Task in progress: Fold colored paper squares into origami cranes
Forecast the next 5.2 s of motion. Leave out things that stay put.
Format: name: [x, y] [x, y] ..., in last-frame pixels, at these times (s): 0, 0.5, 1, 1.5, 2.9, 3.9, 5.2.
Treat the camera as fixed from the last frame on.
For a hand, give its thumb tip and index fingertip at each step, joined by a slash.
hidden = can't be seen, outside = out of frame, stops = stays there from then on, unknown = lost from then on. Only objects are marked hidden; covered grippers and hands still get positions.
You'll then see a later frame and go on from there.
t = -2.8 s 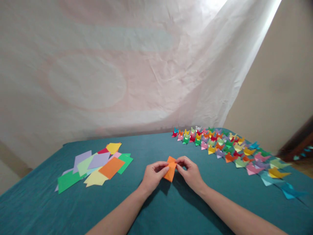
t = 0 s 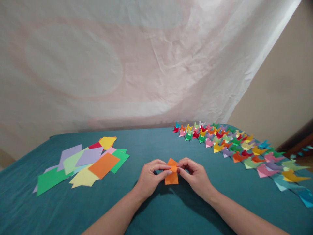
left hand: [171, 171]/[173, 169] [168, 166]/[169, 168] [168, 165]/[169, 167] [169, 165]/[168, 165] [170, 168]/[173, 166] [170, 167]/[171, 166] [173, 170]/[176, 170]

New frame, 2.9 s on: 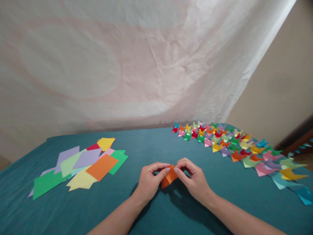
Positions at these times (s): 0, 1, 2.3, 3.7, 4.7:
folded orange paper: [170, 176] [172, 168] [172, 176] [171, 159] [172, 161]
left hand: [169, 169]/[172, 167] [169, 168]/[170, 167] [172, 171]/[175, 170] [171, 157]/[170, 153] [173, 158]/[174, 157]
right hand: [177, 169]/[177, 173] [179, 166]/[179, 170] [177, 171]/[176, 174] [175, 155]/[175, 158] [175, 158]/[175, 160]

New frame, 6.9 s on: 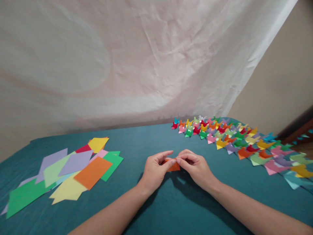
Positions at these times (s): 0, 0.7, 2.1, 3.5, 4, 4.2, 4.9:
folded orange paper: [174, 166] [174, 160] [174, 163] [173, 165] [169, 161] stops
left hand: [176, 161]/[174, 152] [175, 159]/[173, 160] [173, 159]/[173, 162] [173, 160]/[172, 163] [171, 156]/[168, 160] [167, 152]/[164, 155] [168, 153]/[165, 157]

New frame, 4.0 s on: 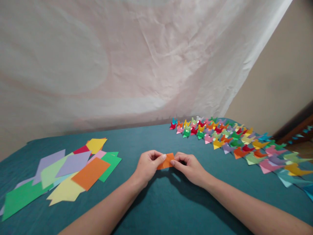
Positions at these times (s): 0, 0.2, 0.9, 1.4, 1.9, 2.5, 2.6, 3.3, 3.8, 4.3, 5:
folded orange paper: [167, 161] [164, 158] [165, 159] [167, 162] [171, 161] [170, 167] [170, 168] [172, 164] [172, 161] [171, 160] [171, 157]
left hand: [168, 156]/[165, 160] [164, 152]/[162, 155] [166, 153]/[163, 157] [169, 157]/[167, 161] [173, 163]/[171, 163] [171, 162]/[169, 166] [171, 162]/[170, 166] [172, 163]/[172, 166] [171, 161]/[171, 165] [170, 160]/[170, 161] [168, 160]/[169, 154]
right hand: [171, 162]/[174, 169] [173, 161]/[175, 168] [172, 160]/[172, 166] [171, 164]/[174, 170] [173, 162]/[172, 167] [173, 163]/[171, 166] [173, 163]/[172, 166] [174, 161]/[174, 165] [175, 156]/[175, 160] [176, 157]/[174, 161] [176, 156]/[173, 158]

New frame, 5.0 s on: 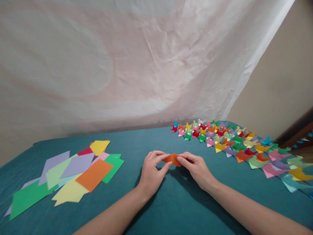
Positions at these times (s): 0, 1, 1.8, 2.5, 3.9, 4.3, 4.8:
folded orange paper: [174, 160] [173, 162] [173, 162] [173, 163] [173, 165] [174, 167] [176, 171]
left hand: [170, 163]/[172, 157] [176, 169]/[176, 160] [172, 166]/[176, 164] [172, 167]/[176, 165] [174, 167]/[175, 168] [174, 167]/[175, 169] [172, 165]/[174, 161]
right hand: [179, 158]/[175, 160] [177, 161]/[172, 160] [177, 164]/[171, 161] [179, 164]/[175, 163] [178, 164]/[176, 168] stops

